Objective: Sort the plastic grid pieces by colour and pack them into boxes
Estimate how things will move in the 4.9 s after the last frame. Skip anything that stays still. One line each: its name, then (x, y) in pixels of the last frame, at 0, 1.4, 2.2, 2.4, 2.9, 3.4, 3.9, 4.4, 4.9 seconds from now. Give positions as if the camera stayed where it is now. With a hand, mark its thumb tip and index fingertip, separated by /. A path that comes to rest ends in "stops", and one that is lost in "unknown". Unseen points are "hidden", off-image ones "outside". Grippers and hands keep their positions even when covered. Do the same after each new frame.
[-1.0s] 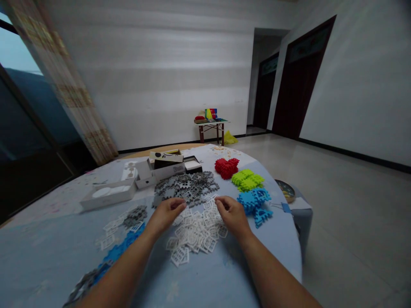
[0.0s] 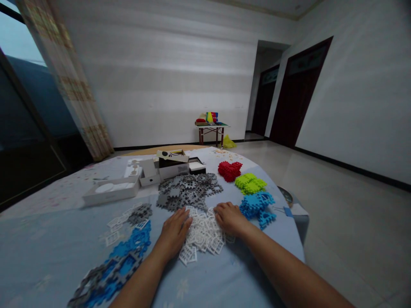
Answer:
small grey grid piece: hidden hidden (142, 211) (142, 213) (161, 191) hidden hidden hidden hidden
small grey grid piece: hidden hidden hidden hidden hidden hidden (141, 216) (140, 200) (169, 183)
left hand: (190, 220)/(191, 212) (189, 228)/(193, 221) (144, 212)/(143, 208) (144, 214)/(143, 216) (165, 190)/(164, 187) (154, 196)/(153, 193) (140, 223)/(141, 222) (140, 205)/(139, 207) (171, 183)/(167, 181)
right hand: (216, 216)/(213, 213) (204, 196)/(202, 192) (216, 215)/(210, 214) (219, 213)/(215, 211) stops

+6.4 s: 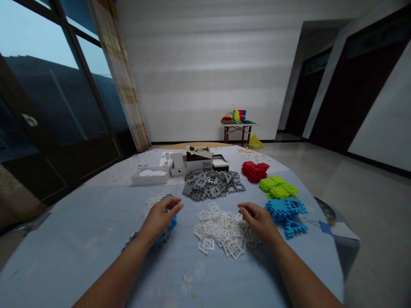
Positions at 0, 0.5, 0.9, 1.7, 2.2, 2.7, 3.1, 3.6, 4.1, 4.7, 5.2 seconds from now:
blue square frame piece: hidden hidden hidden hidden (163, 219) (202, 218) (208, 223) (280, 204) (276, 208) hidden hidden
left hand: (183, 205)/(182, 202) (150, 213)/(148, 211) (148, 210)/(143, 212) (170, 216)/(169, 214) (165, 211)/(165, 210) (193, 216)/(193, 218) (199, 219)/(198, 222) unknown
right hand: (241, 210)/(237, 207) (240, 210)/(236, 209) (240, 210)/(236, 208) (239, 212)/(236, 209) (240, 211)/(236, 209) (212, 244)/(213, 206) (215, 241)/(213, 211) (277, 206)/(284, 198) (267, 208)/(271, 200) (191, 236)/(187, 225) (171, 242)/(171, 242)

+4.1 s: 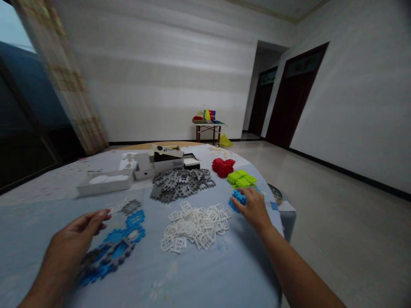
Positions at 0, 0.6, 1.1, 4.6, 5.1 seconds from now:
left hand: (102, 214)/(103, 216) (97, 226)/(100, 227) (107, 222)/(114, 222) unknown
right hand: (232, 199)/(236, 191) (159, 242)/(155, 231) (135, 255)/(135, 255) (265, 192)/(262, 188) (262, 192)/(258, 189)

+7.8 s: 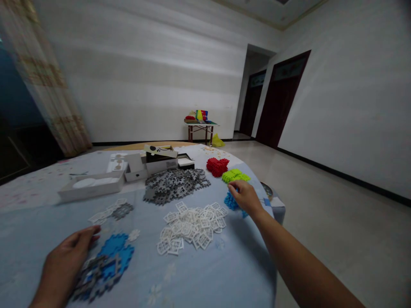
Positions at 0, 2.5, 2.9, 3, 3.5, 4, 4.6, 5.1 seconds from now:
blue toothed tile: (114, 245) (247, 185) hidden hidden hidden hidden hidden hidden
right hand: (231, 187)/(228, 188) (254, 179)/(250, 180) (240, 176)/(236, 174) (225, 179)/(221, 177) (136, 236)/(125, 237) (142, 232)/(138, 230) (185, 210)/(182, 211) (193, 207)/(190, 208)

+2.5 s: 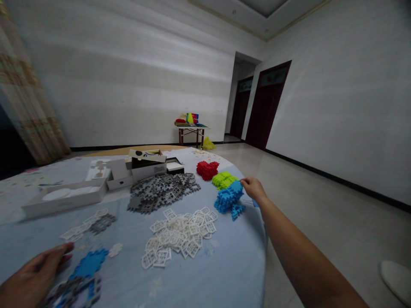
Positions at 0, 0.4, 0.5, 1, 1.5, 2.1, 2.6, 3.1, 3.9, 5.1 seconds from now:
small grey lattice pieces: (103, 223) (103, 223) (103, 223) (103, 223) (103, 223) (103, 223) (103, 223) (103, 223) (101, 194) (152, 209)
right hand: (242, 182)/(239, 183) (228, 180)/(225, 178) (213, 184)/(210, 182) (116, 253)/(103, 256) (123, 247)/(118, 246) (171, 218)/(168, 220) (181, 215)/(177, 216) (182, 214)/(177, 216) (184, 210)/(179, 212) (186, 208)/(181, 209)

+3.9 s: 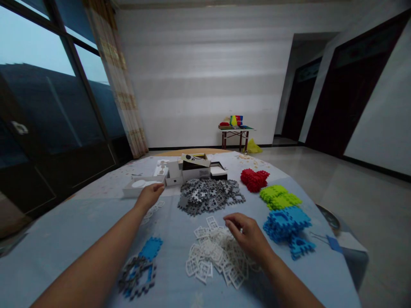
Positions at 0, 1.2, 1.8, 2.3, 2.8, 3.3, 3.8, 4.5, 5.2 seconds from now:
small grey lattice pieces: (162, 187) (197, 211) (215, 206) hidden hidden hidden hidden hidden hidden
left hand: (166, 187)/(166, 186) (195, 213)/(199, 211) (215, 207)/(218, 205) (163, 220)/(166, 217) (168, 221)/(164, 221) (151, 213)/(151, 210) (143, 231)/(141, 228) (158, 226)/(153, 229) (138, 225)/(138, 222)

